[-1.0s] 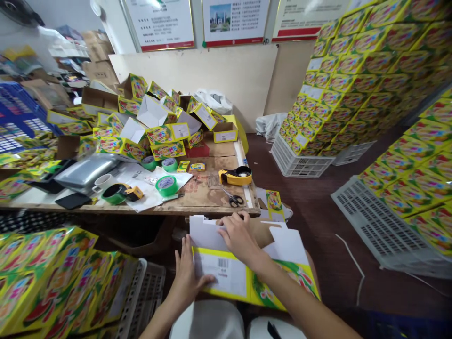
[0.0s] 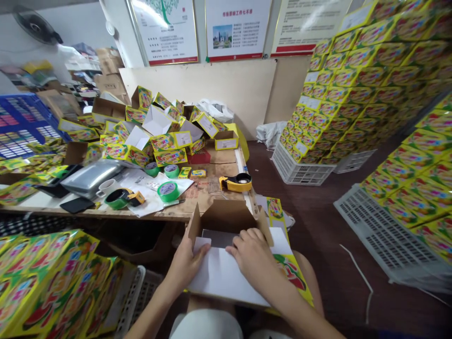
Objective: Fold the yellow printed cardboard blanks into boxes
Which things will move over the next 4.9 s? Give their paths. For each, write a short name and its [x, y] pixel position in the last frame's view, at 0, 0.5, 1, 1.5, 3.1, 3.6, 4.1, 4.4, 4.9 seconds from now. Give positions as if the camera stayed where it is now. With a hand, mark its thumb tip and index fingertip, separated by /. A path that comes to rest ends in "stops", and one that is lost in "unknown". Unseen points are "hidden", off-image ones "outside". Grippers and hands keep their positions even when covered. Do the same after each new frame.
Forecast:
yellow printed cardboard box: hidden hidden hidden hidden [244, 269] [223, 254] [229, 256] [226, 254] [227, 258]
left hand: [206, 244]/[199, 219] [230, 268]/[232, 233] [203, 241]/[201, 232] [205, 245]/[203, 230] [186, 233]/[195, 231] [184, 223]/[188, 228] [198, 245]/[195, 218] [223, 258]/[226, 231] [225, 267]/[230, 241]
right hand: [231, 241]/[235, 249] [239, 269]/[234, 258] [233, 243]/[241, 236] [255, 224]/[256, 216] [224, 241]/[230, 253] [237, 253]/[240, 267] [271, 240]/[284, 215] [239, 272]/[232, 251] [252, 222]/[255, 203]

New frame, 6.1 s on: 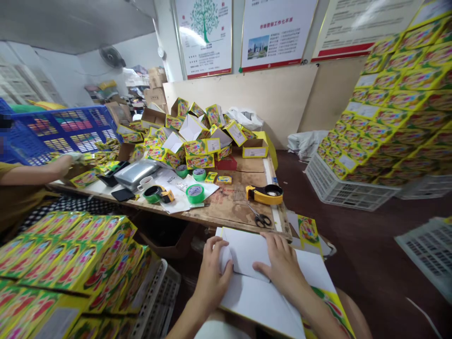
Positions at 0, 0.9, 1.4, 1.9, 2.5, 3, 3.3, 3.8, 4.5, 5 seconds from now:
yellow printed cardboard box: [256, 278] [273, 277] [200, 45] hidden hidden hidden hidden hidden hidden hidden
yellow printed cardboard box: hidden hidden [271, 288] [280, 288] [278, 292] [280, 276] [262, 269] [272, 278] [266, 284] [265, 282]
left hand: [228, 262]/[230, 246] [234, 285]/[230, 235] [220, 161]/[196, 134] [229, 271]/[214, 246] [226, 270]/[215, 246] unknown

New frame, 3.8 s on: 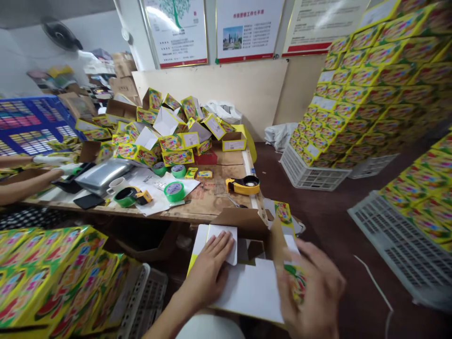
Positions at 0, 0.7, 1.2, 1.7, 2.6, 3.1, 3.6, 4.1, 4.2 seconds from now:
yellow printed cardboard box: [244, 268] [239, 274] [242, 271] [246, 276] [124, 103] hidden hidden hidden hidden
yellow printed cardboard box: hidden hidden hidden hidden [253, 274] [255, 284] [228, 250] [233, 254] [236, 261]
left hand: [224, 268]/[238, 240] [237, 278]/[245, 256] [210, 250]/[209, 246] [215, 261]/[211, 213] [209, 272]/[194, 248] [192, 250]/[195, 241] [208, 226]/[197, 236] [207, 246]/[203, 222] [205, 248]/[211, 225]
right hand: [272, 264]/[274, 243] [261, 215]/[250, 226] [245, 249]/[248, 228] [304, 227]/[290, 216] [226, 239]/[225, 235] [229, 241]/[234, 251] [236, 248]/[238, 262] [242, 245]/[245, 245] [259, 246]/[259, 234]

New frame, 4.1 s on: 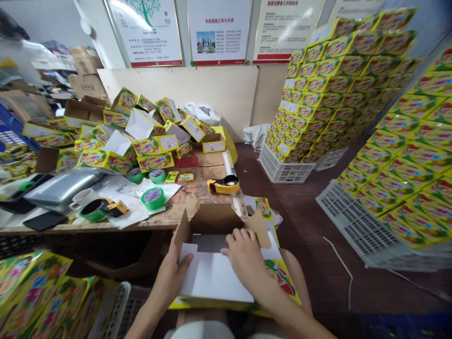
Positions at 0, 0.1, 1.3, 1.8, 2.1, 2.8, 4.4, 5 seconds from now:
yellow printed cardboard box: [218, 256] [220, 263] [220, 264] [231, 276] [145, 97] [141, 97] stops
yellow printed cardboard box: hidden hidden hidden hidden [229, 274] [238, 273] [207, 260] [210, 262]
left hand: [189, 252]/[184, 228] [187, 255]/[192, 230] [190, 250]/[191, 242] [197, 259]/[195, 239] [153, 132]/[77, 102] [196, 275]/[180, 255] unknown
right hand: [223, 246]/[226, 245] [238, 244]/[238, 232] [229, 243]/[230, 222] [257, 230]/[252, 220] [257, 225]/[252, 226] [209, 243]/[207, 238] [214, 258]/[215, 266] [238, 272]/[235, 249]

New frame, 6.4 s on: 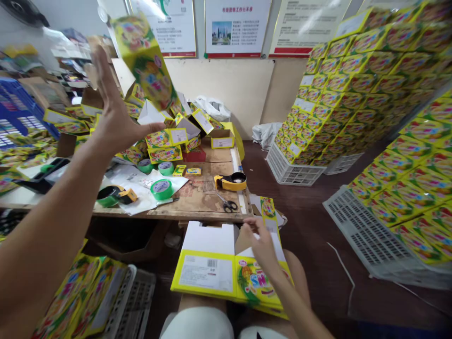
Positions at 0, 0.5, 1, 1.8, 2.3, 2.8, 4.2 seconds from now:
yellow printed cardboard box: [145, 62] [174, 91] stops
yellow printed cardboard box: [232, 266] [238, 264] [240, 269] [222, 258] [220, 250] [228, 260] [156, 83]
left hand: [158, 116]/[102, 51] [198, 270]/[186, 244] [198, 271]/[182, 244] unknown
right hand: [246, 223]/[244, 222] [215, 236]/[213, 229] [213, 235]/[213, 239] [221, 239]/[216, 247] [228, 253]/[227, 262] [261, 268]/[270, 237] [256, 224]/[254, 221]

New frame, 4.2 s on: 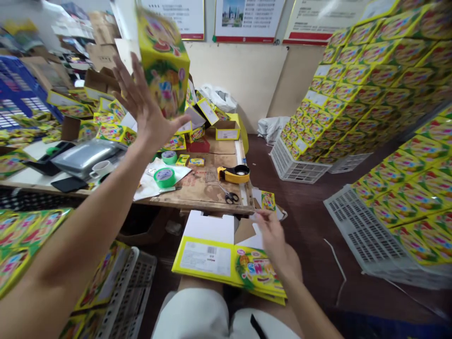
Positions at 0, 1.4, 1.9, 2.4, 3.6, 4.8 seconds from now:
yellow printed cardboard box: [162, 62] [150, 82] stops
yellow printed cardboard box: [232, 254] [211, 246] [220, 243] [222, 246] [155, 39] [158, 73]
yellow printed cardboard box: hidden hidden hidden hidden [230, 254] [219, 249]
right hand: [257, 217]/[255, 214] [212, 230]/[213, 240] [222, 240]/[224, 245] [240, 249]/[234, 241] [228, 220]/[226, 218] [231, 251]/[230, 260]

